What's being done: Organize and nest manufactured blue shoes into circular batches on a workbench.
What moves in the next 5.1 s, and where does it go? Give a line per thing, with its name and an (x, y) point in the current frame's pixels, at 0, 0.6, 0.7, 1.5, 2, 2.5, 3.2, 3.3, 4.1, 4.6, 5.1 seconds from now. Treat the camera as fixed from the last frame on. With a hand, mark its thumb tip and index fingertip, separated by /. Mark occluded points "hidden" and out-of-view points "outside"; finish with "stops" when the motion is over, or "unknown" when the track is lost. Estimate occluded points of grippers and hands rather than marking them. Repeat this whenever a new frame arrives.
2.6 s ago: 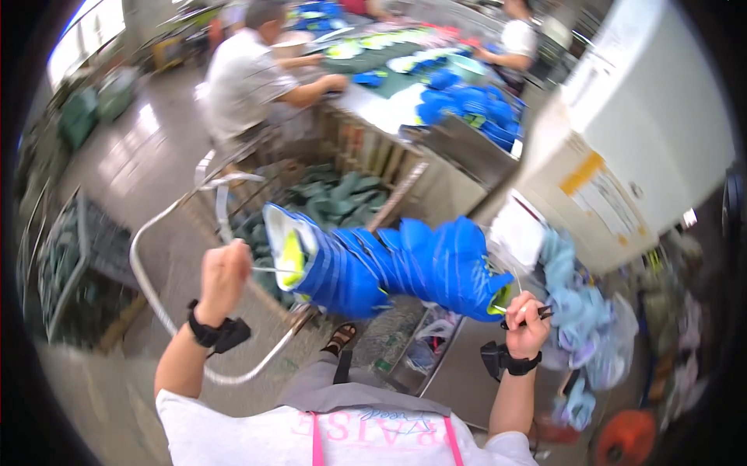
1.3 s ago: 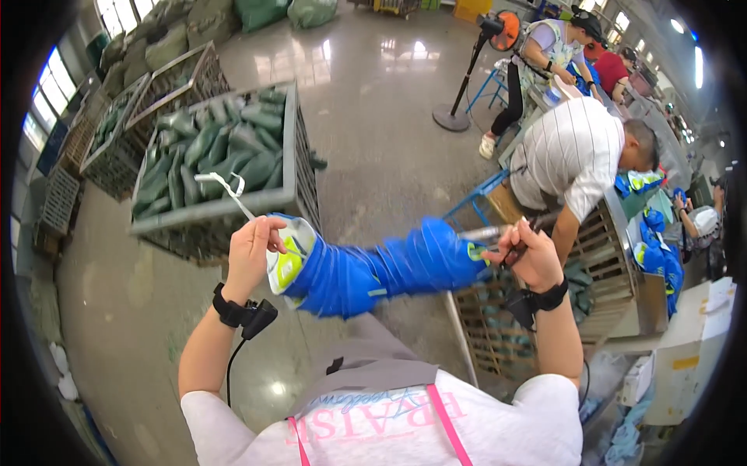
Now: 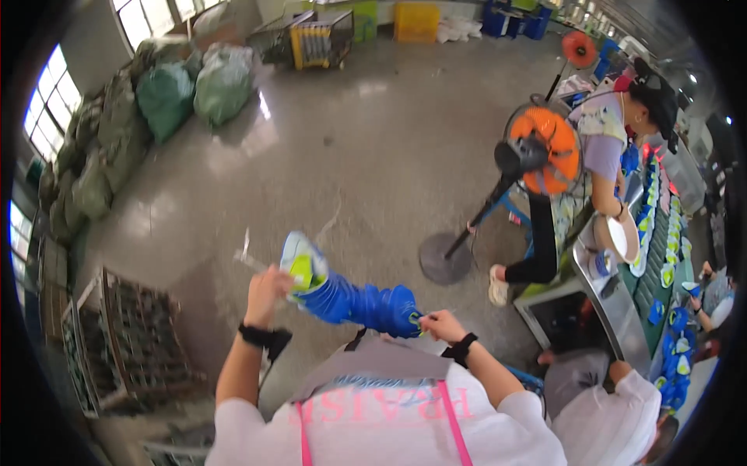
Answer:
long nested stack of blue shoe uppers: (350, 299) (351, 143) (367, 126) (533, 66) (600, 121) (599, 111) (595, 122) stops
white tie string: (249, 256) (301, 119) (328, 94) (542, 29) (588, 74) (602, 87) (615, 91) (613, 89) (504, 85) (448, 102) (358, 133)
small black thread snips: hidden hidden hidden hidden hidden hidden hidden hidden hidden (414, 93) (374, 137)
left hand: (273, 267)/(288, 278) (311, 131)/(318, 139) (338, 108)/(342, 117) (545, 35)/(550, 43) (591, 86)/(590, 94) (604, 90)/(609, 97) (608, 93)/(605, 98) (606, 90)/(603, 95) (503, 83)/(497, 80) (454, 107)/(448, 108) (379, 129)/(379, 139)
right hand: (421, 320)/(423, 331) (373, 139)/(370, 143) (390, 127)/(388, 132) (560, 68)/(558, 66) (574, 111)/(572, 113) (567, 88)/(565, 88) (555, 83)/(562, 86) (556, 83)/(563, 87) (505, 84)/(507, 91) (421, 94)/(419, 94) (382, 135)/(376, 136)

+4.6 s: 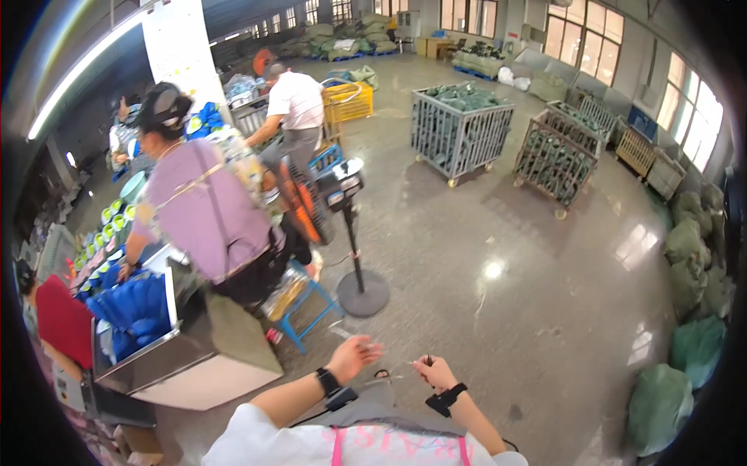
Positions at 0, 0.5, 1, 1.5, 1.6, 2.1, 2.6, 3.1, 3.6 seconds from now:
white tie string: (368, 353) (476, 227) (436, 161) (404, 118) (402, 106) (385, 84) (366, 81) (360, 75) (352, 75)
small black thread snips: (427, 361) (460, 234) hidden hidden hidden hidden (368, 81) (362, 76) (353, 74)
left hand: (360, 339)/(370, 340) (459, 242)/(455, 223) (423, 145)/(429, 145) (403, 117)/(405, 122) (401, 107)/(403, 110) (383, 87)/(386, 89) (365, 79)/(366, 81) (358, 74)/(360, 74) (350, 75)/(352, 76)
right hand: (414, 362)/(417, 366) (454, 239)/(460, 238) (450, 165)/(448, 167) (405, 116)/(405, 116) (405, 104)/(404, 102) (388, 88)/(389, 87) (367, 81)/(367, 82) (361, 76)/(360, 76) (352, 74)/(353, 75)

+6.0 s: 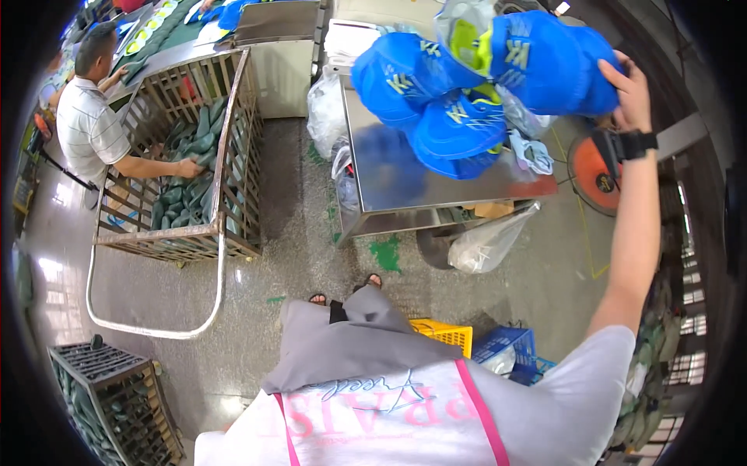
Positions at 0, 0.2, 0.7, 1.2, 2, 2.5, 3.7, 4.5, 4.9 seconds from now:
white tie string: hidden hidden hidden hidden (381, 178) hidden hidden hidden (384, 99)
ring-tied bunch of blue shoe uppers: (467, 87) (430, 83) (459, 69) (485, 148) (496, 94) (435, 146) (465, 116) (444, 118) (444, 101)
left hand: (282, 417)/(279, 413) (302, 412)/(299, 409) (337, 374)/(332, 373) (353, 324)/(346, 323) (404, 166)/(407, 161) (435, 180)/(431, 158) (414, 186)/(396, 178) (417, 104)/(408, 97) (427, 106)/(425, 104)
right hand: (602, 66)/(603, 55) (536, 31)/(533, 25) (561, 3)/(563, 0) (553, 100)/(555, 95) (581, 53)/(581, 52) (544, 165)/(543, 164) (485, 152)/(478, 140) (419, 90)/(411, 88) (476, 101)/(475, 100)

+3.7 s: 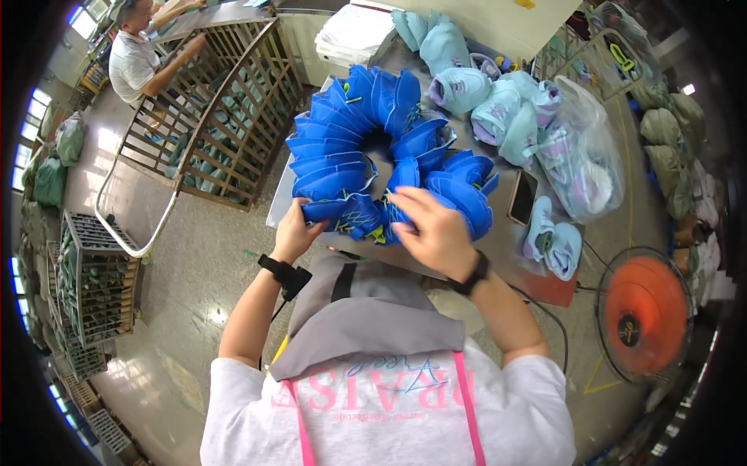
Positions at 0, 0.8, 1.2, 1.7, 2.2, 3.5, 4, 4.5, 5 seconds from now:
white tie string: hidden hidden (348, 103) (319, 98) (333, 114) (349, 95) (360, 96) (350, 88) (341, 98)
small black thread snips: hidden hidden hidden hidden hidden hidden hidden (430, 98) (415, 110)
ring-tied bunch of blue shoe uppers: (379, 157) (389, 163) (397, 150) (403, 150) (394, 168) (396, 172) (395, 165) (391, 161) (384, 166)
left hand: (325, 221)/(307, 203) (386, 118)/(381, 106) (404, 124)/(404, 120) (369, 137)/(369, 127) (385, 143)/(380, 144) (409, 126)/(410, 124) (408, 130)/(404, 127) (405, 106)/(400, 106) (390, 119)/(393, 106)
right hand: (402, 223)/(400, 200) (399, 99)/(391, 96) (481, 136)/(480, 134) (480, 160)/(487, 163) (474, 159)/(481, 154) (439, 136)/(440, 129) (428, 136)/(432, 130) (426, 107)/(433, 93) (413, 82)/(408, 88)

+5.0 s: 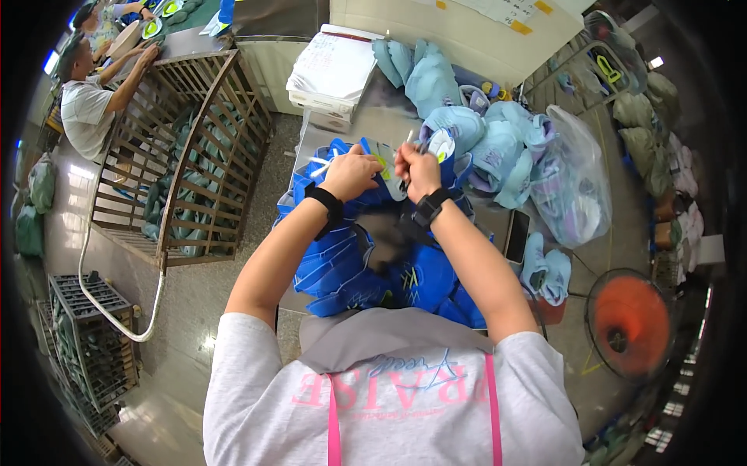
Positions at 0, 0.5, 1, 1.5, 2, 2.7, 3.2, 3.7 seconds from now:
white tie string: (322, 164) (307, 166) (339, 255) (322, 297) (318, 291) (312, 283) (301, 283) (296, 274)
ring-tied bunch of blue shoe uppers: (379, 239) (386, 237) (414, 249) (415, 249) (418, 247) (406, 236) (404, 230) (413, 228)
left hand: (380, 184)/(381, 168) (383, 164)/(382, 162) (404, 302)/(407, 288) (374, 312)/(380, 297) (391, 318)/(393, 304) (365, 313)/(369, 306) (359, 314)/(366, 306) (361, 308)/(366, 302)
right hand: (403, 142)/(399, 151) (418, 233)/(431, 182) (420, 329)/(427, 291) (439, 304)/(434, 297) (456, 313)/(451, 305) (372, 296)/(382, 270) (393, 296)/(394, 299) (419, 324)/(418, 322)

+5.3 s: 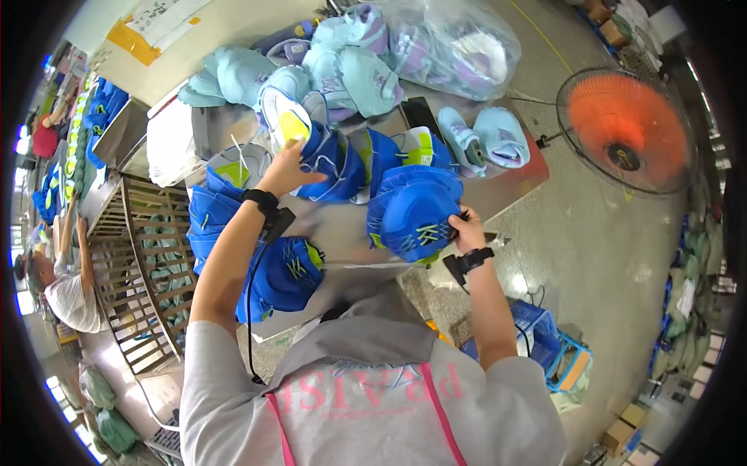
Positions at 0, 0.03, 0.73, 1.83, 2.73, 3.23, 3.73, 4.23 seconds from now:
small black thread snips: (460, 219) (462, 214) (423, 170) (377, 159) (125, 319) (99, 206) (90, 114) (99, 57)
ring-tied bunch of blue shoe uppers: (373, 181) (373, 178) (354, 167) (264, 136) (108, 306) (80, 184) (82, 103) (91, 69)
left hand: (325, 176)/(308, 146) (327, 179)/(310, 148) (331, 184)/(310, 153) (243, 152)/(223, 127) (122, 302)/(111, 296) (93, 193)/(90, 184) (88, 110)/(85, 102) (89, 76)/(86, 67)
right hand: (451, 217)/(454, 214) (453, 214)/(457, 210) (414, 175)/(414, 168) (339, 197)/(344, 171) (131, 332)/(125, 324) (98, 221)/(97, 208) (87, 125)/(90, 115) (94, 60)/(100, 58)

